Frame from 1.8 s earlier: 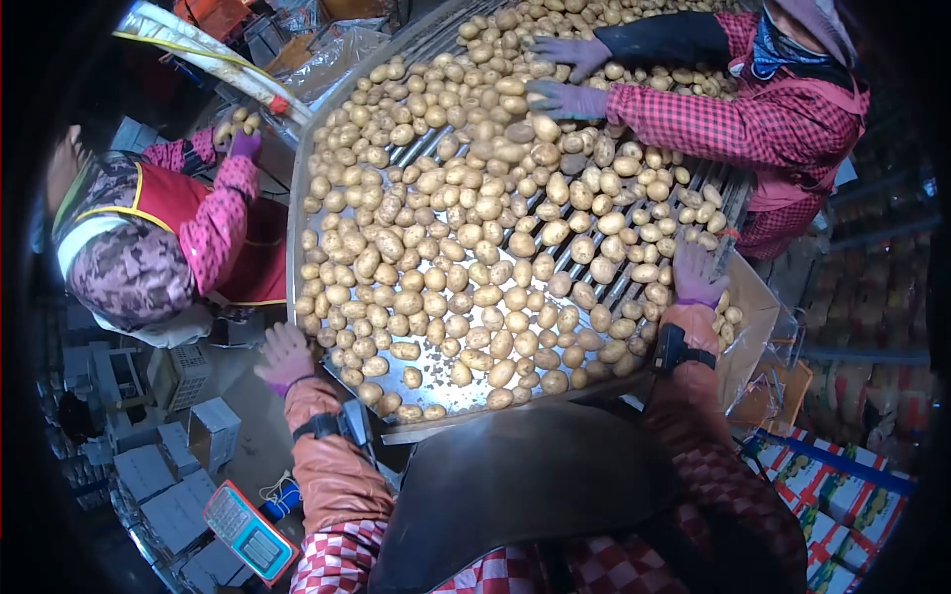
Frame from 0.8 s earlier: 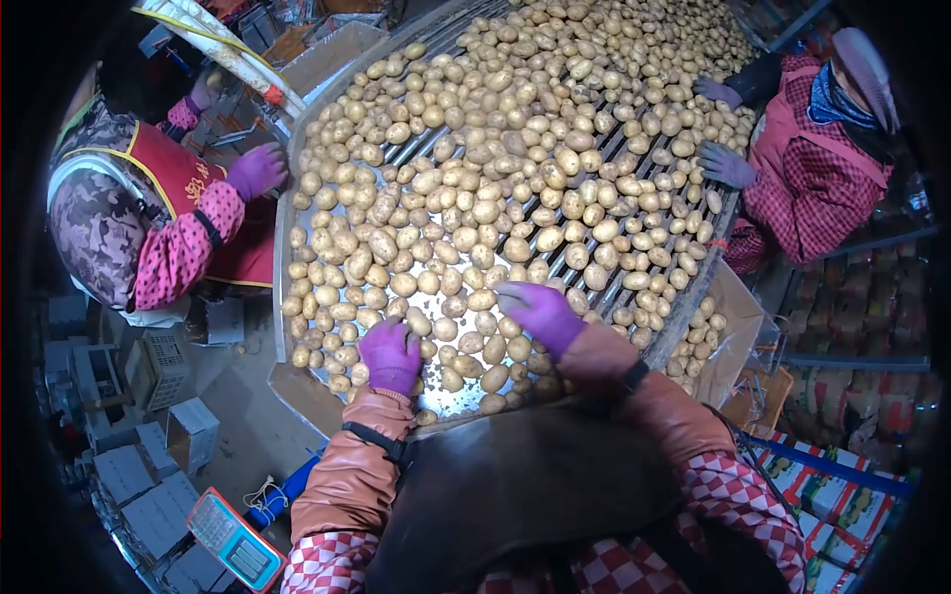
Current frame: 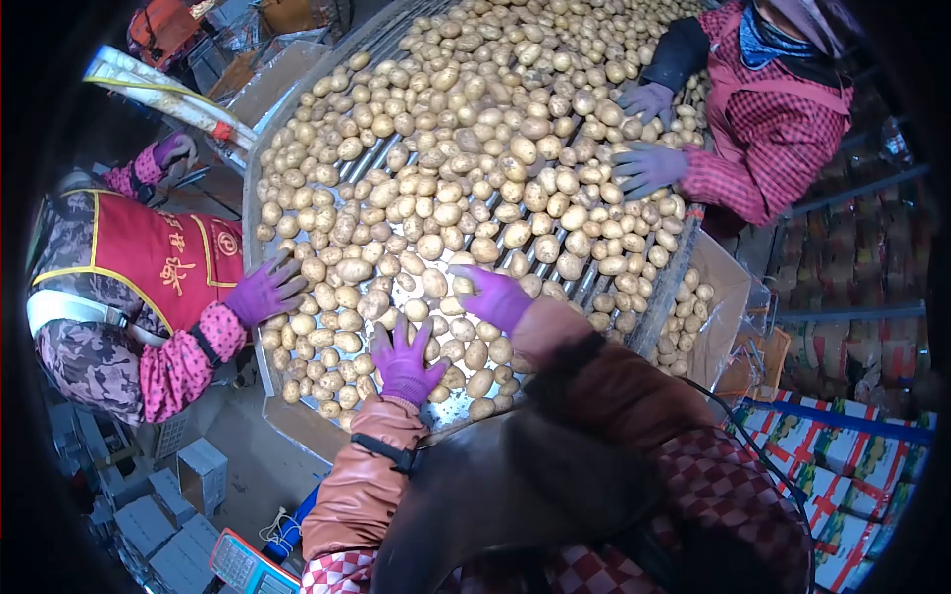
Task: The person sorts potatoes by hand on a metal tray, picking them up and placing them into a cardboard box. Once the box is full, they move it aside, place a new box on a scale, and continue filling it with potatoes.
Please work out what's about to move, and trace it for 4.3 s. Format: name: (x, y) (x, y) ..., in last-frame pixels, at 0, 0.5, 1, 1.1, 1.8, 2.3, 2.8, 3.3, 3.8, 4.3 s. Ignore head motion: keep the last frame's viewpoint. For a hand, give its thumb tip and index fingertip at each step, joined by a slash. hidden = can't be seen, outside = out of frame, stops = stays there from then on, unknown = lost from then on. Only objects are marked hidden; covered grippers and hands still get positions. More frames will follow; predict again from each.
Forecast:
small round yellow potato: (464, 285) (565, 308) (787, 305) hidden hidden hidden hidden hidden hidden hidden
left hand: (443, 362)/(428, 320) (439, 378)/(427, 334) (448, 371)/(424, 329) (462, 378)/(439, 333) (405, 420)/(382, 393) (365, 395)/(351, 375) (403, 360)/(388, 331) (375, 396)/(367, 380) (395, 376)/(382, 353) (400, 381)/(384, 355)
right hand: (460, 305)/(452, 268) (565, 328)/(554, 286) (743, 319)/(734, 302) (708, 316)/(694, 298) (529, 361)/(530, 332) (522, 298)/(530, 270) (513, 365)/(506, 341) (508, 383)/(500, 347) (541, 369)/(533, 348) (549, 335)/(538, 312)

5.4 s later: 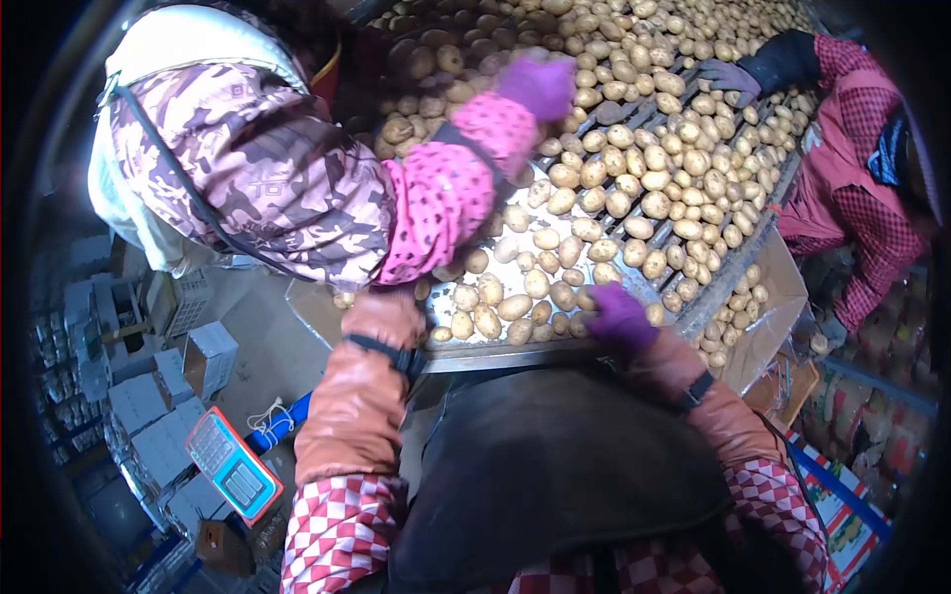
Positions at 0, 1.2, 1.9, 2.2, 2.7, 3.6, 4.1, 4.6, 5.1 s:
small oval yellow potato: hidden (667, 312) (683, 306) (676, 315) (683, 352) hidden hidden hidden hidden
left hand: (433, 243)/(419, 218) (505, 267)/(500, 241) (475, 308)/(473, 269) (550, 316)/(567, 279) (457, 303)/(458, 263) (494, 314)/(499, 276) (403, 323)/(388, 296) (501, 240)/(484, 198) (422, 234)/(397, 215)
right hand: (583, 315)/(585, 289) (631, 314)/(622, 292) (687, 288)/(671, 274) (668, 309)/(667, 287) (679, 334)/(675, 316) (679, 327)/(665, 312) (592, 204)/(602, 173) (546, 291)/(537, 259) (578, 250)/(572, 224)

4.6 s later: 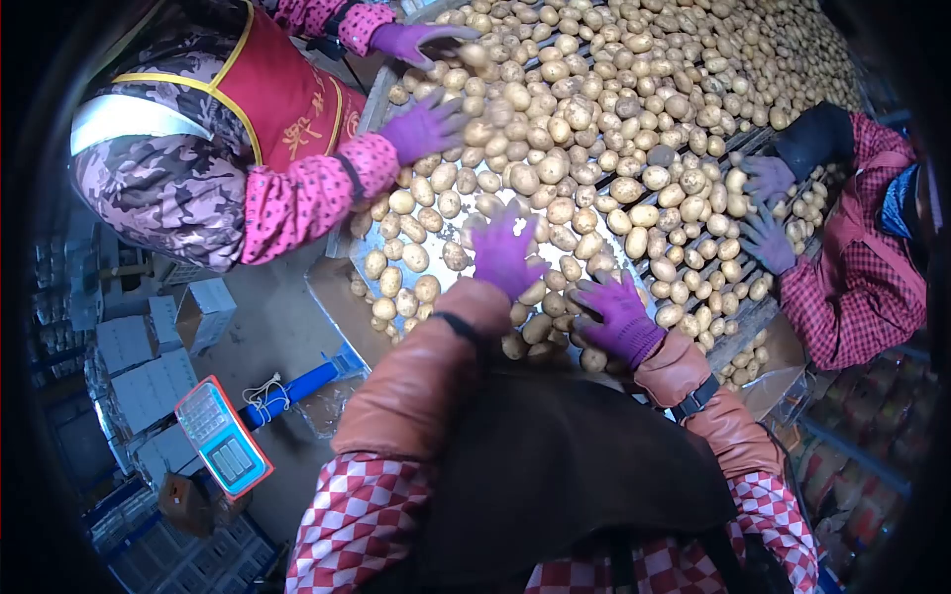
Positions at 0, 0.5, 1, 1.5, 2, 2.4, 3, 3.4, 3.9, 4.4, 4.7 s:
left hand: (543, 268)/(534, 223) (461, 243)/(439, 218) (451, 242)/(445, 235) (350, 371)/(341, 364) (400, 367)/(390, 355) (442, 321)/(431, 298) (531, 278)/(542, 241) (498, 291)/(490, 250) (516, 293)/(518, 243) (534, 281)/(532, 235) (526, 305)/(534, 259)
right hand: (578, 328)/(575, 294) (617, 294)/(615, 268) (625, 303)/(625, 277) (593, 269)/(588, 244) (541, 345)/(528, 316) (611, 308)/(610, 290) (630, 316)/(627, 293) (608, 305)/(620, 278) (658, 213)/(672, 191) (615, 197)/(623, 176) (649, 228)/(650, 207)

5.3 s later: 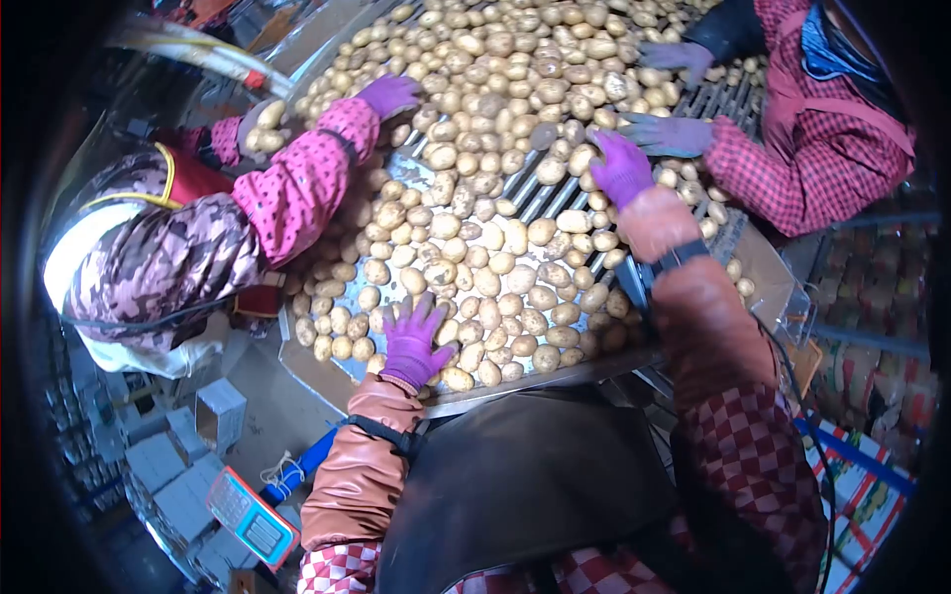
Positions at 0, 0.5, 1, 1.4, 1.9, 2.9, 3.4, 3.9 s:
oval pale yellow potato: hidden (566, 166) (738, 293) hidden hidden hidden hidden hidden
round greenish-yellow potato: hidden hidden hidden (497, 265) (493, 263) (697, 350) hidden hidden
left hand: (452, 351)/(444, 309) (447, 374)/(435, 334) (478, 347)/(476, 300) (411, 359)/(391, 327) (424, 376)/(408, 342) (479, 313)/(468, 274) (485, 316)/(468, 275) (421, 362)/(402, 332)
right hand: (594, 167)/(595, 134) (564, 182)/(568, 154) (725, 296)/(742, 283) (570, 305)/(567, 280) (492, 273)/(489, 248) (671, 354)/(704, 328) (821, 385)/(840, 385) (609, 320)/(610, 292)

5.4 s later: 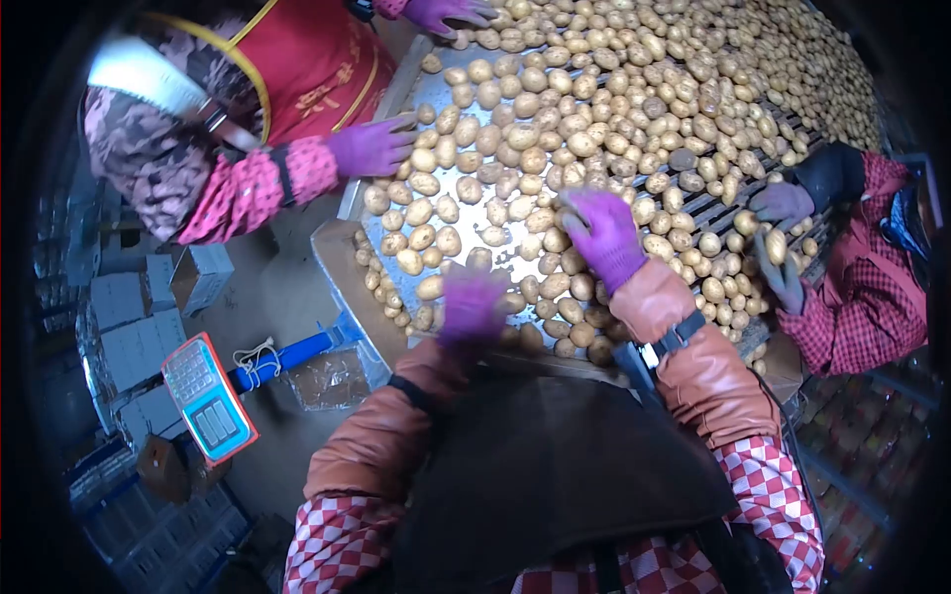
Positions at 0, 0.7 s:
left hand: (509, 313)/(509, 282) (514, 223)/(517, 187)
right hand: (566, 223)/(566, 195) (537, 320)/(526, 294)

